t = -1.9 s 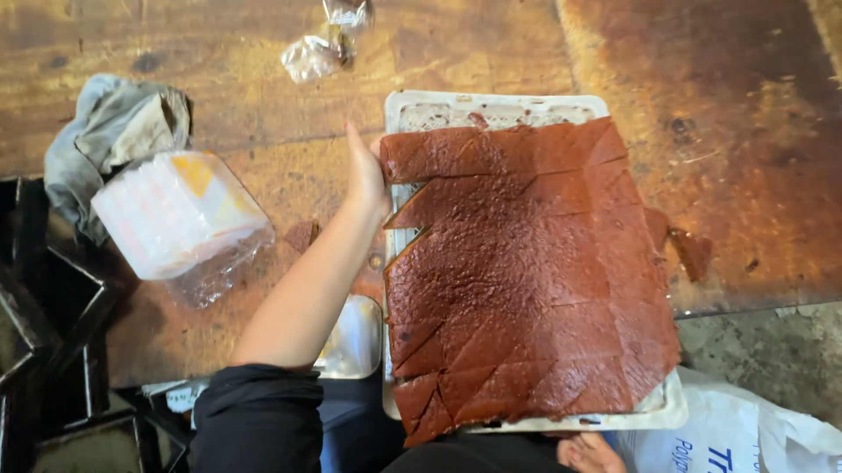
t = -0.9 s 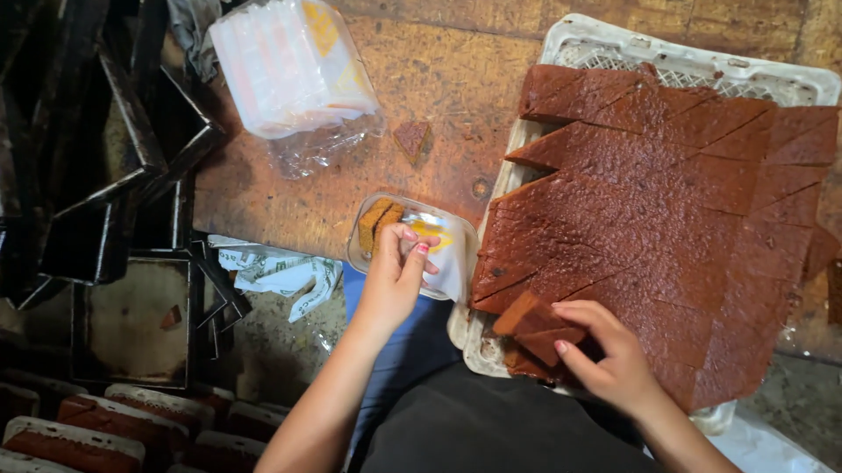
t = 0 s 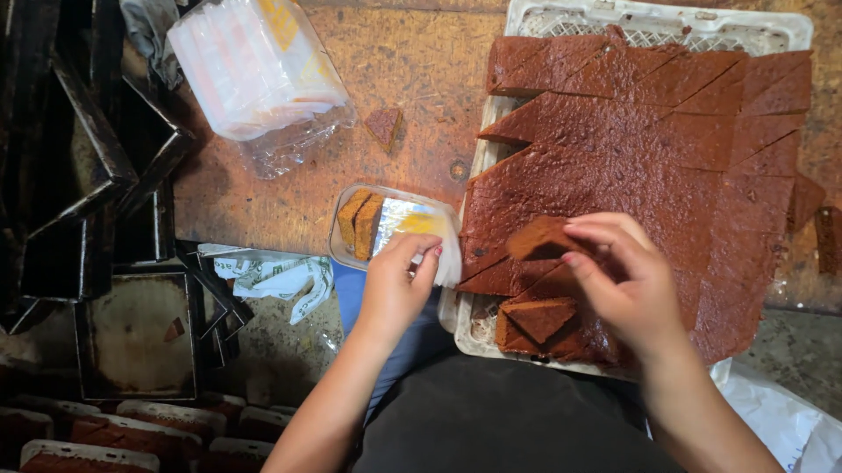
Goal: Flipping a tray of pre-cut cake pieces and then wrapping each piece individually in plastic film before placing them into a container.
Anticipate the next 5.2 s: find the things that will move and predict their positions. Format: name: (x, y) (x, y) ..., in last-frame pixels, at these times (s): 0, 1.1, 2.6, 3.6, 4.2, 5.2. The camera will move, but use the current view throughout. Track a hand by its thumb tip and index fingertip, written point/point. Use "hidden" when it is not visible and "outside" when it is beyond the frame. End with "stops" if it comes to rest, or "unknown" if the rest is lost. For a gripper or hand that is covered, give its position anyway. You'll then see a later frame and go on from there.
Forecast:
triangular cake piece: (539, 318) (546, 334) hidden hidden hidden hidden
triangular cake piece: (492, 279) (492, 279) (492, 279) (492, 279) (476, 272) (472, 272)
clear plastic wrapper: hidden hidden hidden hidden (429, 244) (420, 229)
left hand: (440, 250)/(441, 244) (381, 269)/(369, 254) (445, 269)/(444, 255) (454, 263)/(423, 231) (429, 249)/(434, 242) (417, 238)/(417, 231)
right hand: (566, 253)/(567, 233) (552, 358)/(524, 308) (550, 266)/(547, 250) (509, 249)/(497, 220) (489, 295)/(479, 254) (485, 299)/(458, 244)

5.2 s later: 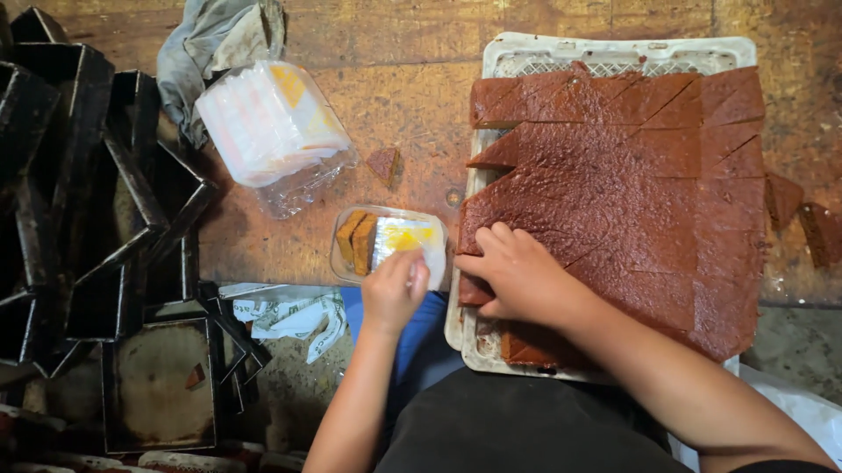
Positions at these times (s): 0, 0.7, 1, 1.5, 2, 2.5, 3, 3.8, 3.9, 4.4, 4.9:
triangular cake piece: (475, 289) (486, 280) (518, 286) hidden hidden hidden hidden hidden hidden hidden hidden
triangular cake piece: hidden (530, 275) (530, 275) (530, 275) (547, 303) (482, 271) hidden hidden hidden hidden hidden
triangular cake piece: hidden hidden hidden hidden hidden hidden hidden (527, 193) (527, 199) (483, 227) (440, 279)
clear plastic wrapper: (424, 252) (458, 263) (502, 262) hidden hidden hidden hidden hidden hidden hidden hidden
clear plastic wrapper: hidden hidden hidden hidden (431, 268) (451, 280) (498, 192) hidden hidden hidden hidden
left hand: (421, 261)/(421, 254) (465, 295)/(474, 243) (518, 349)/(544, 318) (461, 289)/(447, 271) (455, 297)/(437, 294) (432, 294)/(460, 260) (464, 277)/(450, 261) (436, 269)/(440, 265) (427, 275)/(426, 268) (428, 272)/(434, 256) (429, 300)/(445, 255)
right hand: (490, 315)/(460, 263) (514, 313)/(494, 283) (534, 293)/(540, 268) (553, 287)/(542, 218) (558, 309)/(549, 287) (522, 285)/(508, 255) (539, 241)/(492, 194) (528, 216)/(530, 144) (523, 227)/(518, 156) (501, 233)/(498, 214) (471, 303)/(449, 293)

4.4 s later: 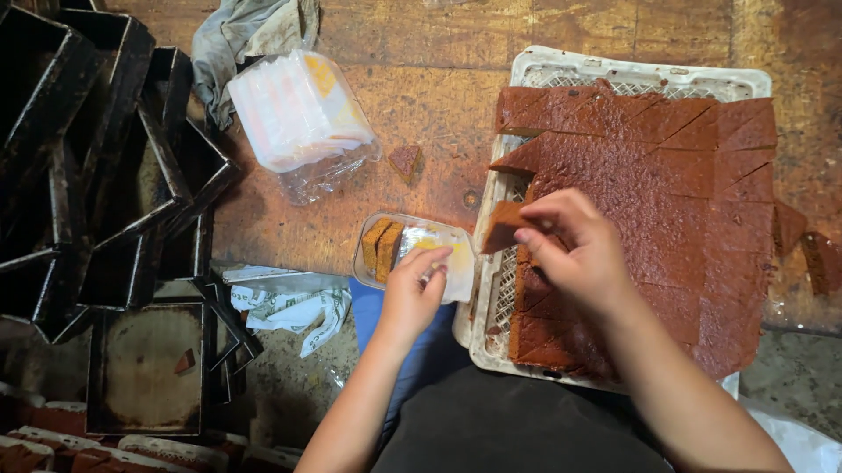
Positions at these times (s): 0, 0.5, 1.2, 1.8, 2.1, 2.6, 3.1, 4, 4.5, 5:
triangular cake piece: (505, 226) (458, 274) hidden hidden hidden hidden hidden hidden hidden hidden
triangular cake piece: hidden (583, 248) (583, 248) (577, 252) (621, 236) (557, 291) hidden hidden hidden hidden
triangular cake piece: hidden (557, 241) (557, 241) (557, 241) (557, 241) (557, 241) (597, 220) (499, 238) hidden hidden
triangular cake piece: (521, 158) (521, 158) (521, 158) (521, 158) (521, 158) (521, 158) (521, 158) (521, 158) (523, 146) (484, 258)
clear plastic wrapper: hidden hidden (467, 310) (464, 298) (471, 286) (560, 288) hidden hidden hidden hidden
clear plastic wrapper: hidden hidden hidden hidden hidden hidden (433, 255) (490, 258) hidden hidden
left hand: (443, 268)/(451, 253) (446, 293)/(466, 250) (470, 319)/(482, 292) (448, 280)/(463, 281) (472, 284)/(470, 278) (523, 323)/(539, 299) (451, 272)/(416, 253) (498, 315)/(525, 280) (467, 279)/(465, 282) (462, 280)/(480, 233)
right hand: (522, 233)/(521, 214) (486, 300)/(466, 288) (493, 317)/(470, 256) (567, 265)/(586, 226) (610, 247)/(660, 222) (582, 296)/(547, 267) (573, 241)/(594, 207) (512, 269)/(519, 238) (517, 164)/(513, 125) (518, 277)/(491, 248)

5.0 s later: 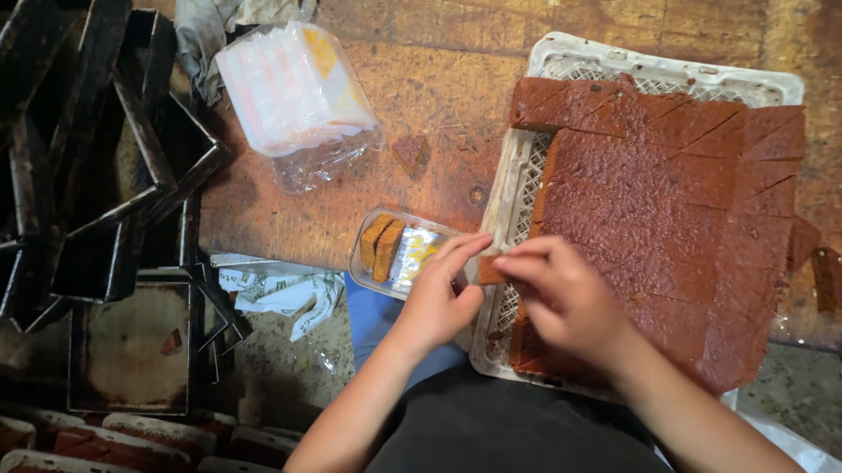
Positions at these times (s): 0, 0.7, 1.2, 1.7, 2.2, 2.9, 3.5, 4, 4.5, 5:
triangular cake piece: hidden (526, 114) (592, 247) (598, 257) (609, 266) (601, 250) (614, 292) (580, 313) (531, 269) hidden
clear plastic wrapper: hidden (445, 260) (447, 265) (451, 265) (448, 265) (445, 265) (442, 266) (448, 264) (529, 276) hidden
left hand: (468, 288)/(489, 240) (459, 294)/(456, 294) (458, 299)/(452, 299) (458, 300)/(449, 303) (460, 298)/(452, 302) (470, 302)/(456, 295) (462, 302)/(459, 294) (460, 295)/(464, 290) (528, 353)/(569, 336) (459, 283)/(456, 289)
right hand: (528, 290)/(502, 259) (534, 137)/(511, 87) (589, 271)/(610, 222) (598, 265)/(605, 254) (667, 242)/(661, 238) (598, 250)/(605, 247) (655, 240)/(678, 224) (585, 333)/(586, 312) (562, 299)/(560, 263) (584, 228)/(582, 202)

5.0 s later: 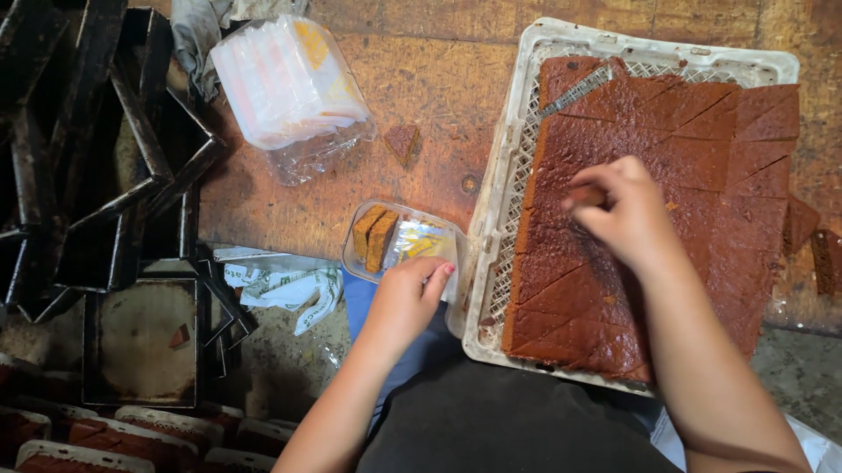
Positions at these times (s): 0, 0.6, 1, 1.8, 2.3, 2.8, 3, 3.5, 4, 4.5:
triangular cake piece: (587, 197) (529, 272) hidden hidden hidden hidden hidden hidden hidden hidden
triangular cake piece: hidden hidden (530, 342) (527, 249) hidden hidden hidden hidden hidden hidden
triangular cake piece: hidden hidden hidden hidden (584, 279) (504, 286) (530, 257) hidden hidden hidden
triangular cake piece: hidden hidden hidden hidden hidden hidden hidden (540, 286) (553, 262) hidden
clear plastic wrapper: (434, 252) (529, 282) hidden hidden hidden hidden hidden hidden hidden hidden
clear plastic wrapper: hidden hidden (436, 258) (511, 251) hidden hidden hidden hidden hidden hidden
clear plastic wrapper: hidden hidden hidden hidden (432, 243) (490, 267) (533, 264) hidden hidden hidden
clear plastic wrapper: hidden hidden hidden hidden hidden hidden hidden (427, 245) (481, 260) (624, 158)
left hand: (450, 268)/(448, 274) (487, 301)/(504, 278) (443, 275)/(444, 283) (535, 331)/(568, 300) (461, 268)/(450, 259) (485, 300)/(512, 254) (519, 345)/(561, 331) (448, 260)/(447, 268) (475, 289)/(493, 249) (480, 265)/(447, 236)
right hand: (575, 212)/(572, 186) (561, 279)/(530, 243) (536, 373)/(530, 338) (553, 282)/(567, 264) (577, 332)/(537, 283) (519, 315)/(503, 286) (570, 298)/(562, 250) (544, 323)/(533, 279) (583, 288)/(578, 259) (638, 240)/(646, 183)

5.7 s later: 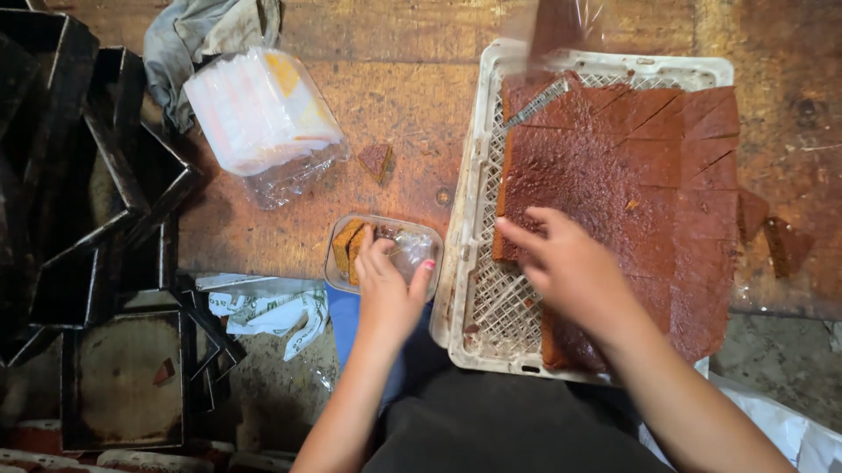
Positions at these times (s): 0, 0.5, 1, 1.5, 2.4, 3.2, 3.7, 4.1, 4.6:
triangular cake piece: hidden (577, 234) (593, 223) (574, 243) hidden hidden hidden hidden hidden
clear plastic wrapper: hidden (414, 251) (422, 261) (475, 284) hidden hidden hidden hidden hidden
left hand: (429, 265)/(393, 247) (427, 259)/(432, 250) (415, 257)/(408, 241) (467, 281)/(475, 268) (278, 169)/(280, 158) (281, 145)/(287, 129) (318, 146)/(318, 136) (292, 154)/(290, 144) (311, 140)/(300, 144)
right hand: (533, 265)/(494, 229) (601, 240)/(615, 229) (603, 243)/(630, 229) (588, 269)/(594, 239) (706, 275)/(750, 231) (651, 289)/(665, 250) (650, 295)/(653, 261) (642, 299)/(643, 266) (606, 297)/(600, 266)

